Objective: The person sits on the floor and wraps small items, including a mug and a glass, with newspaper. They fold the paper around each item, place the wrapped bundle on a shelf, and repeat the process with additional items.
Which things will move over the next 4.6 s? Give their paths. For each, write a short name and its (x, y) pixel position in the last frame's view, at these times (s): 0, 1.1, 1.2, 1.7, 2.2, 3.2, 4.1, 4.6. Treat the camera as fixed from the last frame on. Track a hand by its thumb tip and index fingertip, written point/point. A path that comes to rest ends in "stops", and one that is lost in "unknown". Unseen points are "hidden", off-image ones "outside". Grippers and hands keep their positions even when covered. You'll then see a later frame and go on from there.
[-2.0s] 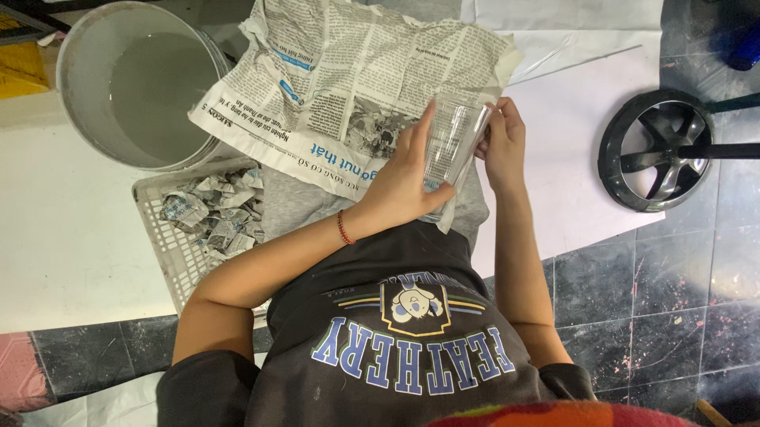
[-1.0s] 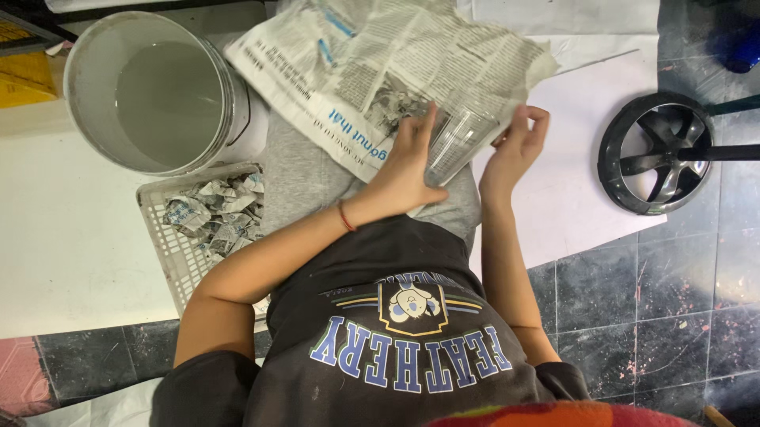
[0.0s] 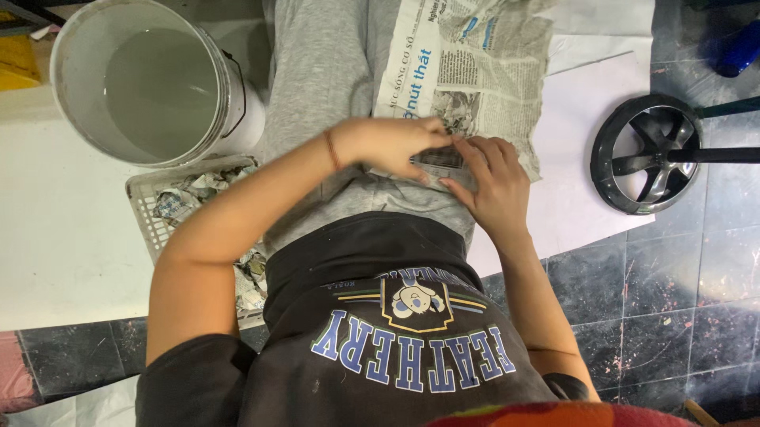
newspaper sheet with blue headline: (463, 83) (478, 75) (475, 79) (477, 122) (464, 126) (464, 111) (468, 115) (451, 119)
left hand: (423, 186)/(458, 138) (422, 143)/(445, 109) (415, 153)/(439, 110) (407, 185)/(423, 136) (475, 54)/(463, 34) (533, 42)/(522, 30) (404, 184)/(412, 134) (379, 139)/(389, 117)
right hand: (435, 180)/(459, 139) (473, 118)/(474, 107) (454, 142)/(464, 119) (410, 175)/(439, 153) (395, 180)/(433, 155) (381, 181)/(417, 140) (404, 179)/(432, 138) (422, 182)/(440, 127)

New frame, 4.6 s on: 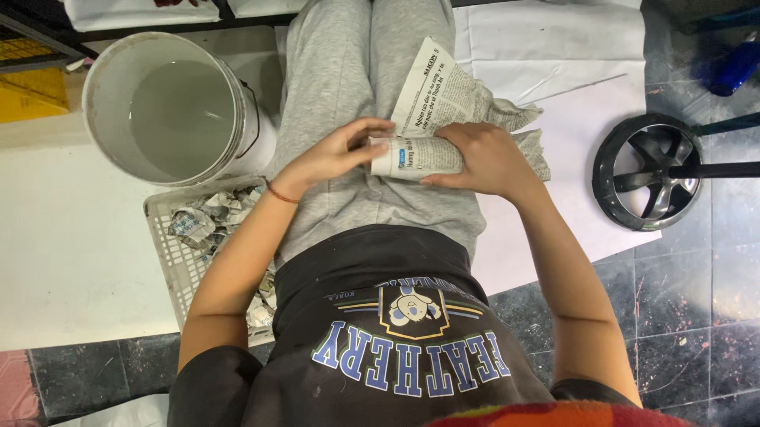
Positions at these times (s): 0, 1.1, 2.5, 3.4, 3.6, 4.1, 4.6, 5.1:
newspaper sheet with blue headline: (451, 128) (435, 118) (455, 117) (452, 117) (453, 111) (460, 102) (471, 92) (478, 104)
left hand: (383, 147)/(392, 127) (389, 114)/(395, 108) (396, 129)/(371, 71) (386, 123)/(391, 128) (377, 118)/(389, 141) (399, 170)/(391, 117) (403, 158)/(397, 104) (405, 157)/(393, 102)
right hand: (425, 187)/(442, 136) (412, 182)/(433, 132) (415, 143)/(421, 127) (391, 188)/(393, 147) (390, 182)/(390, 138) (391, 163)/(404, 121) (409, 152)/(404, 116) (468, 146)/(508, 112)

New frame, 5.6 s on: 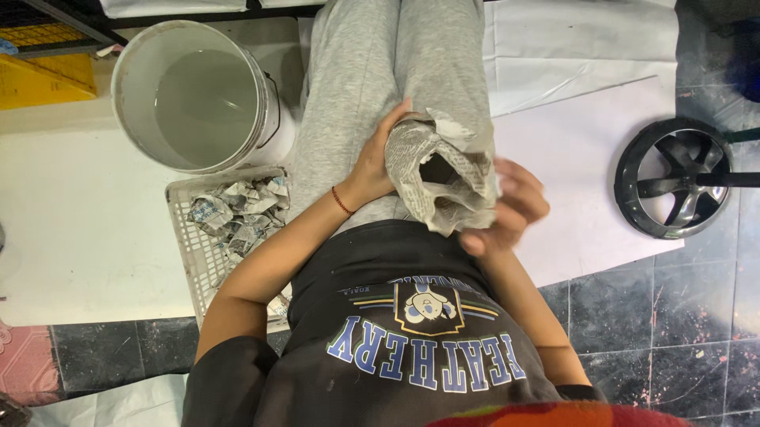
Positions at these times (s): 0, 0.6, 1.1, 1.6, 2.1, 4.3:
newspaper sheet with blue headline: (439, 168) (425, 144) (425, 141) (420, 144) (407, 126) hidden
left hand: (431, 179)/(405, 107) (429, 169)/(416, 106) (431, 171)/(419, 107) (430, 175)/(418, 109) (420, 157)/(395, 106) unknown
right hand: (458, 224)/(481, 193) (406, 196)/(430, 163) (429, 174)/(426, 159) (431, 166)/(432, 144) (382, 167)/(398, 145) unknown

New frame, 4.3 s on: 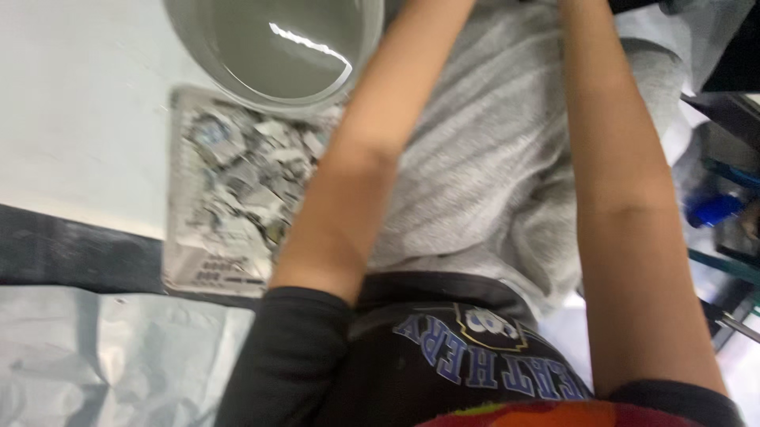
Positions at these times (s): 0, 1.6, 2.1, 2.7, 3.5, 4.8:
crumpled newspaper piece: hidden hidden hidden hidden (256, 214) (213, 203)

